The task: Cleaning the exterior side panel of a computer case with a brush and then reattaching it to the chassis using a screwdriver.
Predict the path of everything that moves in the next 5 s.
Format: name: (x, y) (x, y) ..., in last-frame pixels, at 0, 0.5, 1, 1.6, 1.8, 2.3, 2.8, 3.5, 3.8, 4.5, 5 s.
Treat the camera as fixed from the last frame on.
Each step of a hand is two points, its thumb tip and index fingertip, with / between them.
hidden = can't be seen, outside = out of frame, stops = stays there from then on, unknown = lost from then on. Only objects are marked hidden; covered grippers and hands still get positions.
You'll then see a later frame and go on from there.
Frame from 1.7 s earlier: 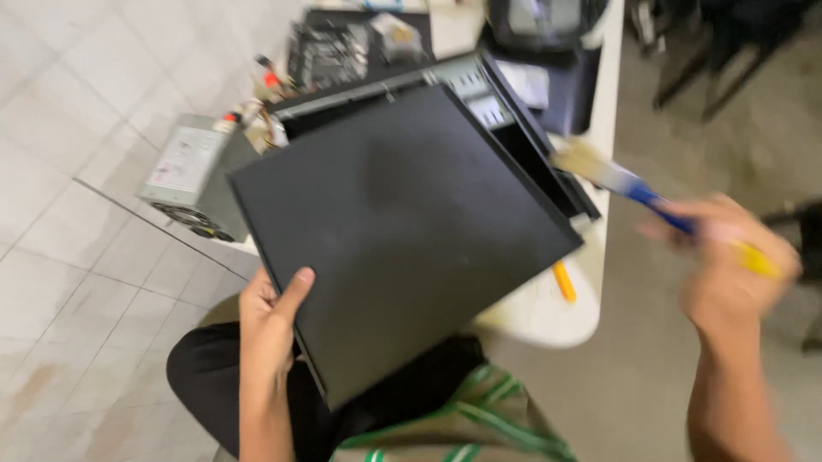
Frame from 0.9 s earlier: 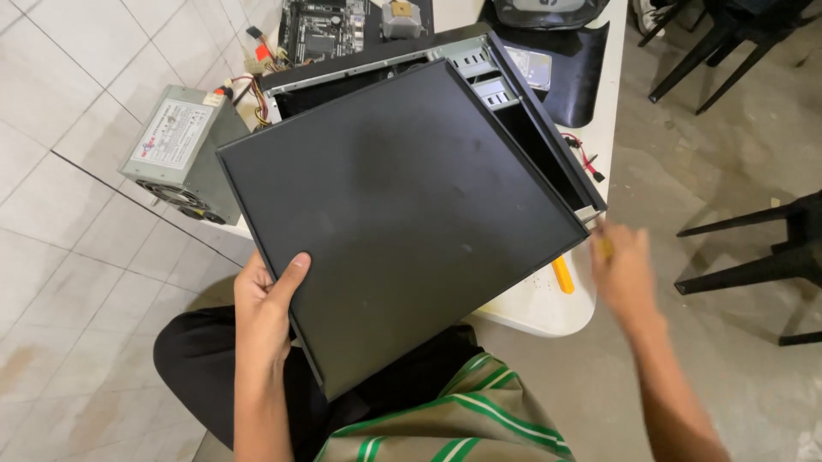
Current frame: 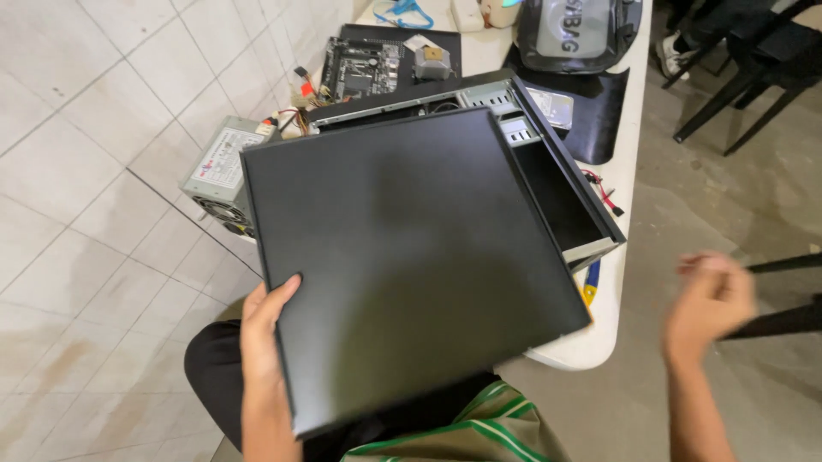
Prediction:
black computer case side panel: (405, 263) (489, 113) (529, 258) (506, 184) (502, 193) (475, 198) (460, 193) (452, 185) (445, 197) stops
left hand: (298, 281)/(303, 264) (275, 231)/(249, 241) (329, 219)/(363, 216) (334, 287)/(335, 265) (352, 298)/(354, 282) (355, 299)/(344, 265) (349, 295)/(336, 258) (349, 283)/(337, 249) (353, 282)/(342, 253) (352, 291)/(333, 266) (349, 292)/(330, 268)
right hand: (710, 261)/(694, 261) outside/(774, 97) unknown

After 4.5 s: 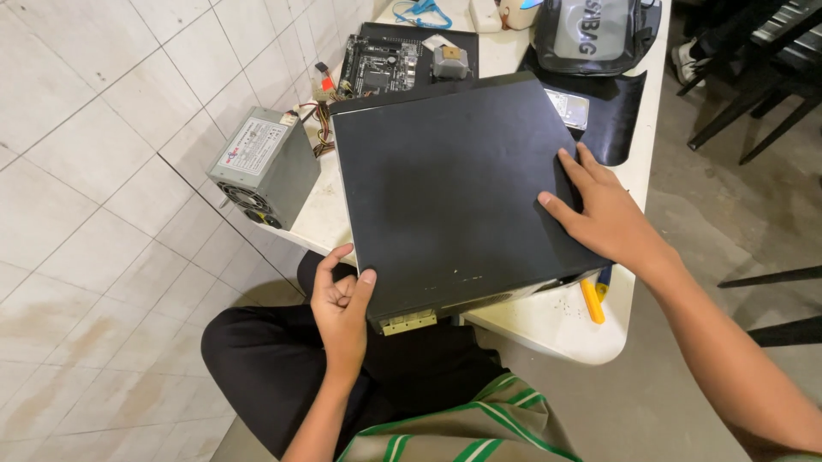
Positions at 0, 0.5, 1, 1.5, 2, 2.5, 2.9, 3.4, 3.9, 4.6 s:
black computer case side panel: (462, 189) (466, 189) (516, 178) (554, 234) (495, 241) (493, 220) (469, 199) (465, 188) (465, 194) (474, 187)
left hand: (370, 273)/(352, 248) (367, 273)/(350, 250) (352, 271)/(349, 255) (349, 266)/(350, 243) (354, 266)/(353, 244) (355, 267)/(352, 244) (357, 269)/(354, 245) (364, 272)/(354, 246) (369, 272)/(357, 249) (338, 318)/(345, 302)
right hand: (540, 196)/(563, 154) (548, 200)/(560, 156) (625, 141)/(603, 148) (619, 344)/(621, 299) (540, 339)/(536, 293) (534, 319)/(522, 291) (497, 285)/(500, 249) (486, 273)/(481, 283) (484, 276)/(478, 283) (484, 291)/(463, 274)

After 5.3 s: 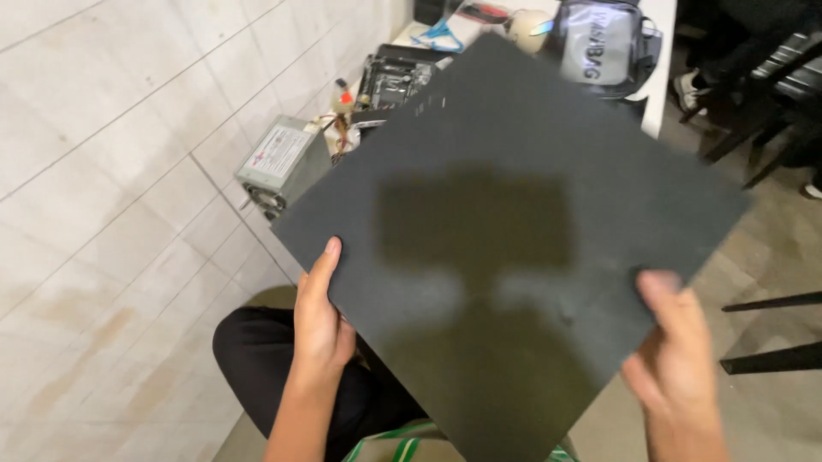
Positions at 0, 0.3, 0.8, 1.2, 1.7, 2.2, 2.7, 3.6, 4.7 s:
black computer case side panel: (501, 231) (488, 249) (473, 244) (477, 222) (479, 196) (479, 199) (481, 197) (477, 196) (472, 197)
left hand: (332, 244)/(348, 222) (346, 246)/(344, 261) (348, 215)/(363, 205) (359, 188)/(373, 192) (356, 169)/(354, 163) stops
right hand: (660, 279)/(653, 240) (577, 327)/(562, 300) (527, 329)/(525, 377) (531, 303)/(534, 352) (529, 281)/(516, 307) (529, 281)/(521, 312) (528, 282)/(523, 316) (528, 279)/(518, 301) (532, 273)/(515, 302)

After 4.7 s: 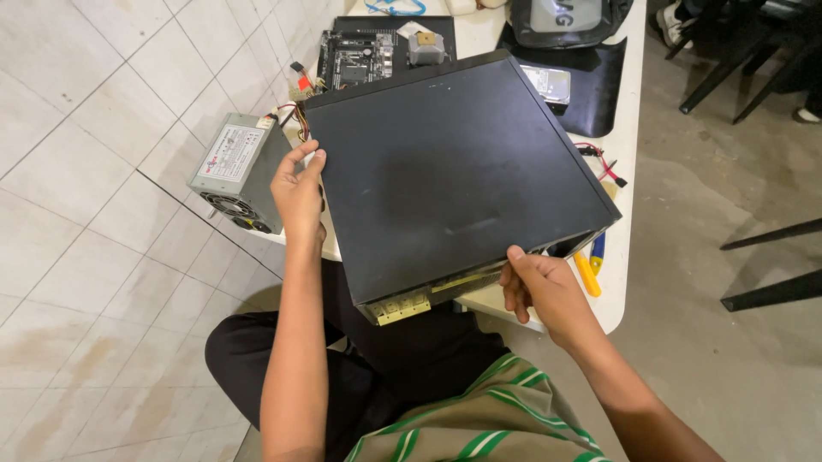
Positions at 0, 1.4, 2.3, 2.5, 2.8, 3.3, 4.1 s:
yellow-handled screwdriver: (584, 269) (584, 269) (584, 269) (579, 266) (590, 249) (636, 274) (410, 391)
small metal screw: hidden hidden hidden hidden (300, 334) (330, 344) hidden
left hand: (316, 155)/(314, 146) (394, 289)/(364, 265) (219, 305)/(260, 291) (235, 300)/(256, 297) (245, 298)/(268, 297) (269, 307)/(301, 294) (377, 309)/(394, 315)
right hand: (514, 247)/(499, 279) (570, 233)/(600, 184) (607, 253)/(616, 243) (572, 269)/(587, 256) (595, 252)/(595, 252) (592, 280)/(586, 280) (423, 379)/(399, 371)

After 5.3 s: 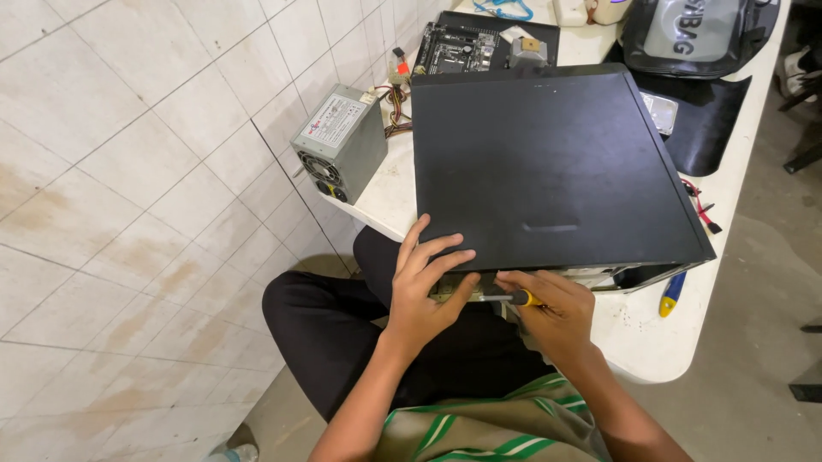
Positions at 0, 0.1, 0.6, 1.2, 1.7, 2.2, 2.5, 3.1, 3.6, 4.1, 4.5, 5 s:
yellow-handled screwdriver: (519, 298) (515, 297) (526, 286) (529, 280) (530, 282) (530, 352) (513, 344) stops
right hand: (502, 280)/(498, 275) (499, 280)/(495, 275) (499, 275)/(504, 271) (504, 275)/(525, 273) (500, 279)/(525, 275) (520, 339)/(508, 364) (506, 323)/(497, 357) (505, 324)/(502, 348) (505, 326)/(500, 344) (507, 337)/(499, 343) (511, 331)/(491, 338) (516, 330)/(490, 343)

